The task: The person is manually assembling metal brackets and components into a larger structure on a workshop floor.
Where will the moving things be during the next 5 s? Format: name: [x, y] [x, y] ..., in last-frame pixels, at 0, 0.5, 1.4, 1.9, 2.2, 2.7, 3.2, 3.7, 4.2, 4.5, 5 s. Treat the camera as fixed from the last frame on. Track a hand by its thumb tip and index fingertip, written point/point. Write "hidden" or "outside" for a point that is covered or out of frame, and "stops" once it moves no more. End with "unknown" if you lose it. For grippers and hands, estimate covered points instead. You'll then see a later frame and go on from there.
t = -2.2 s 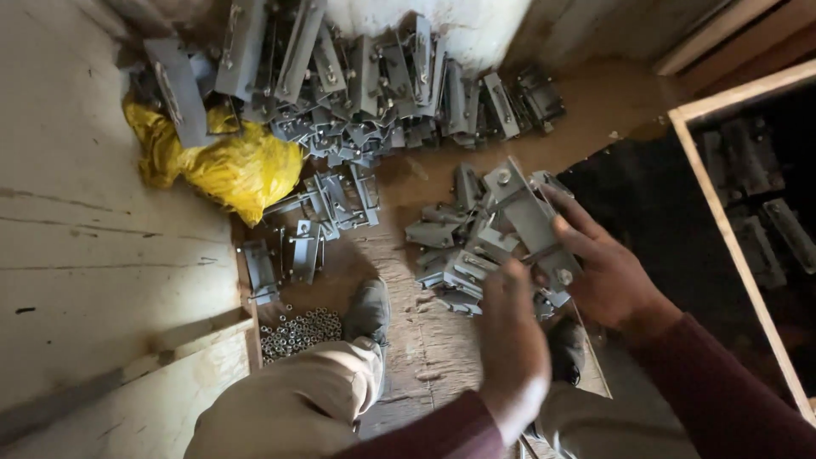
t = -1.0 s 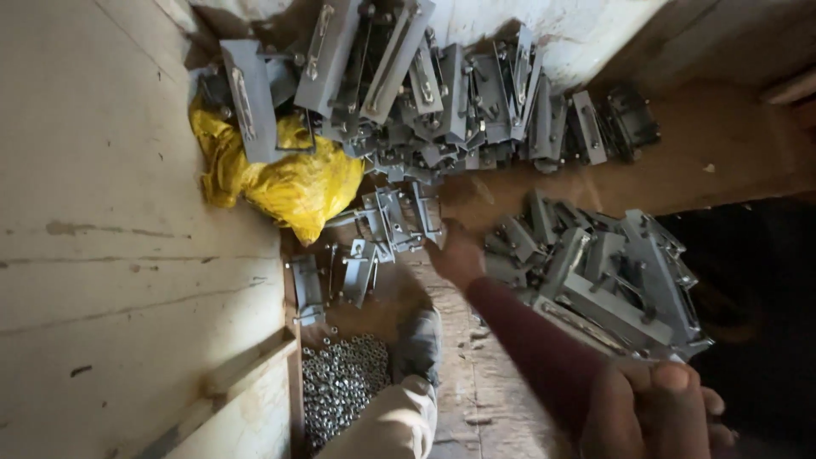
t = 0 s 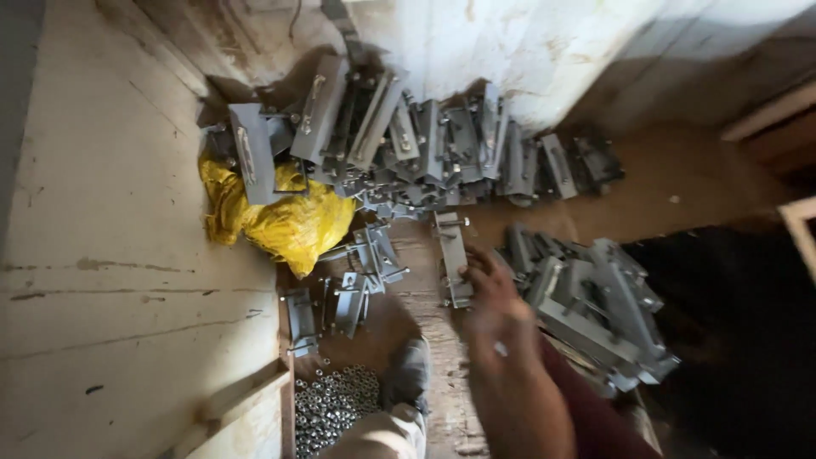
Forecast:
gray metal bracket with bolts: [453, 259] [575, 366] [718, 442] outside outside outside outside [637, 383] [651, 393] [647, 386] [605, 347]
left hand: [524, 310]/[550, 330] [526, 272]/[596, 301] [703, 335]/[689, 395] [790, 396]/[764, 454] outside outside [800, 374]/[721, 384] [595, 264]/[634, 318] [610, 270]/[641, 319] [607, 273]/[635, 326] [638, 295]/[603, 301]
right hand: [468, 264]/[461, 247] [558, 354]/[540, 312] [717, 393]/[724, 357] outside/[783, 438] outside outside [800, 365]/[736, 419] [659, 426]/[656, 450] [656, 446]/[653, 439] [649, 437]/[661, 446] [673, 401]/[684, 383]

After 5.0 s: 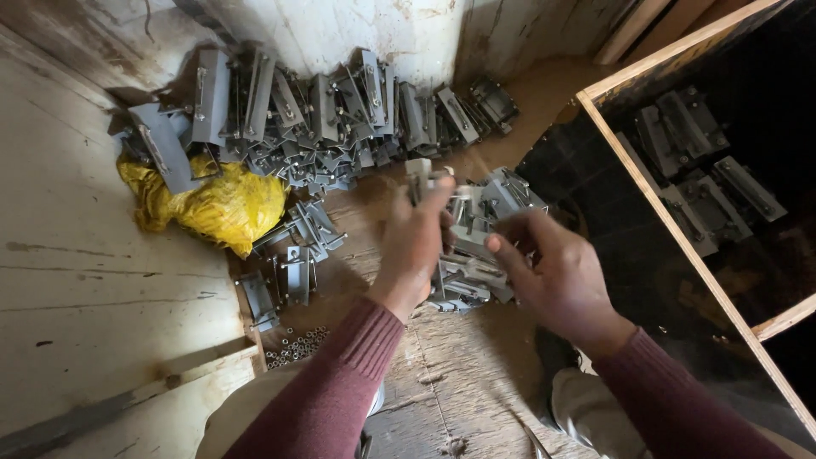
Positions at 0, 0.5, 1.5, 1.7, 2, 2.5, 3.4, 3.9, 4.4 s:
gray metal bracket with bolts: [427, 217] [468, 219] [481, 220] [481, 218] [461, 214] [435, 209] [430, 211] [437, 213] [460, 221]
left hand: [452, 177]/[444, 194] [500, 212]/[463, 195] [503, 220]/[477, 199] [502, 220]/[474, 194] [483, 205]/[454, 192] [459, 197]/[437, 200] [448, 193]/[443, 205] [454, 198]/[449, 214] [482, 207]/[468, 219]
right hand: [484, 246]/[498, 235] [517, 211]/[502, 248] [519, 207]/[502, 259] [508, 218]/[507, 231] [510, 230]/[498, 254] [487, 255]/[492, 278] [476, 275]/[484, 266] [476, 272]/[489, 274] [495, 227]/[514, 205]

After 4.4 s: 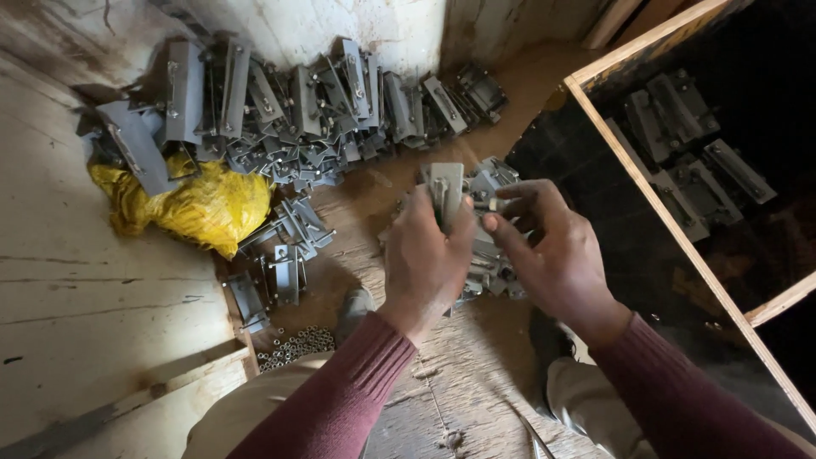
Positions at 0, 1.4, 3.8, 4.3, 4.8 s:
gray metal bracket with bolts: [446, 214] [550, 157] hidden hidden hidden
gray metal bracket with bolts: [286, 273] [286, 273] [281, 285] [355, 254] [426, 223]
left hand: [468, 200]/[455, 212] [369, 157]/[409, 171] unknown
right hand: [482, 219]/[502, 196] [548, 165]/[550, 146] [292, 280]/[299, 280] [375, 255]/[367, 253] [441, 243]/[453, 246]

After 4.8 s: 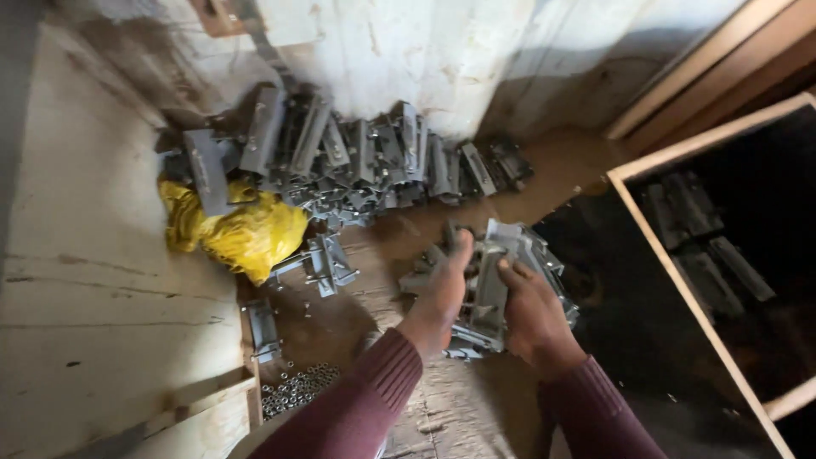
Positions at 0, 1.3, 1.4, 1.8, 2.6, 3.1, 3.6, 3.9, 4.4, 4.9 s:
gray metal bracket with bolts: [495, 278] [615, 319] [609, 315] [583, 314] [589, 321] [591, 320] [543, 287] [555, 288] stops
left hand: [465, 221]/[457, 241] [557, 242]/[547, 255] [548, 247]/[550, 271] [534, 249]/[541, 283] [546, 260]/[548, 285] [576, 256]/[532, 270] [538, 262]/[493, 264] [543, 268]/[504, 276] [541, 271]/[503, 270] [538, 271]/[497, 268]
right hand: [486, 295]/[495, 300] [562, 275]/[562, 263] [567, 266]/[554, 284] [552, 275]/[547, 282] [554, 279]/[553, 298] [564, 276]/[552, 311] [529, 291]/[542, 276] [551, 272]/[548, 296] [535, 284]/[543, 287] [544, 279]/[546, 310]

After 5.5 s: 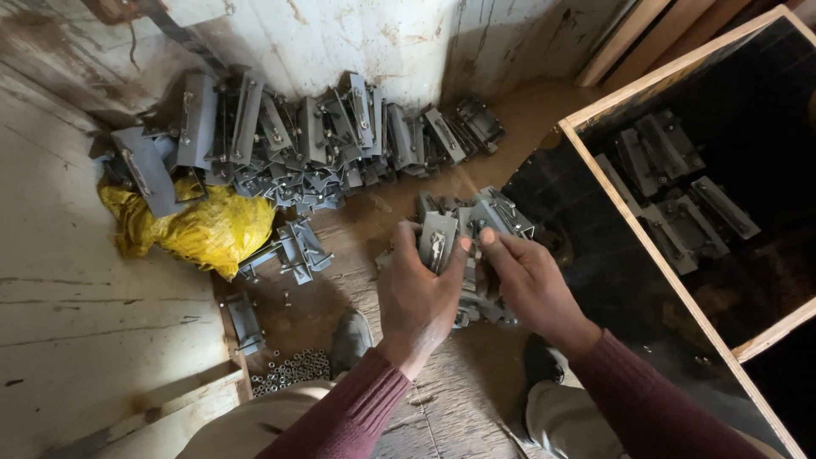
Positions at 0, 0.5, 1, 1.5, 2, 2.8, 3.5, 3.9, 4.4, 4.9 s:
gray metal bracket with bolts: [437, 256] [420, 250] [399, 252] [394, 249] [394, 250] [394, 249] [395, 249] [404, 262] [415, 268] [446, 274]
left hand: [472, 238]/[436, 239] [443, 229]/[416, 231] [432, 219]/[401, 233] [423, 218]/[397, 231] [424, 211]/[384, 222] [428, 218]/[401, 233] [415, 215]/[401, 228] [379, 204]/[404, 225] [401, 210]/[422, 225] [448, 232]/[446, 223]
right hand: [483, 235]/[472, 273] [465, 265]/[464, 276] [447, 297]/[463, 308] [443, 302]/[458, 294] [445, 297]/[461, 295] [443, 292]/[460, 297] [441, 295]/[458, 298] [443, 314]/[441, 295] [460, 268]/[457, 283] [490, 306]/[471, 261]

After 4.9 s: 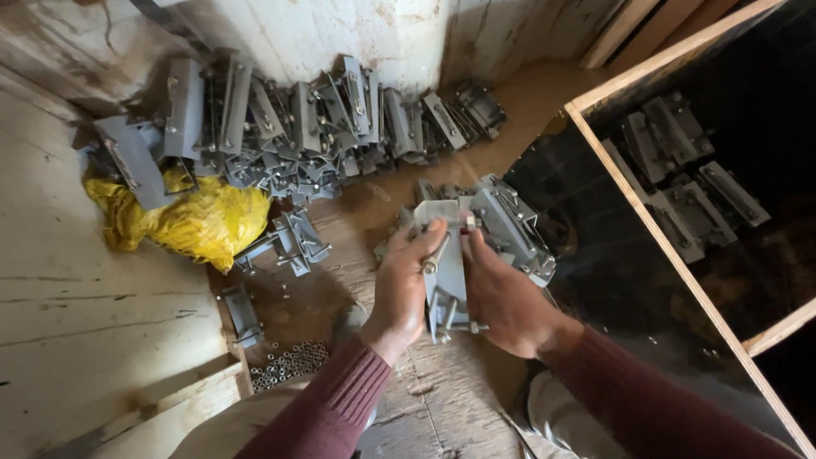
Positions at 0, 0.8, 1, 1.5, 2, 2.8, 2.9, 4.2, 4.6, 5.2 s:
gray metal bracket with bolts: [445, 265] [530, 183] [503, 211] [478, 231] hidden hidden hidden hidden hidden hidden
gray metal bracket with bolts: [292, 246] [292, 246] [292, 246] [292, 246] [292, 246] [292, 246] [292, 246] [273, 259] [302, 265] [436, 293]
left hand: [446, 222]/[445, 213] [356, 193]/[392, 209] [360, 193]/[396, 210] [400, 204]/[426, 229] [335, 225]/[409, 244] [247, 262]/[249, 260] [269, 257]/[268, 255] [281, 255]/[261, 253] [309, 243]/[323, 242] [420, 245]/[448, 256]
right hand: [490, 298]/[471, 252] [509, 207]/[528, 159] [503, 236]/[506, 191] [467, 275]/[472, 233] [418, 275]/[415, 255] [310, 257]/[316, 247] [310, 245]/[318, 233] [288, 266]/[283, 257] [313, 261]/[323, 274] [454, 288]/[453, 264]

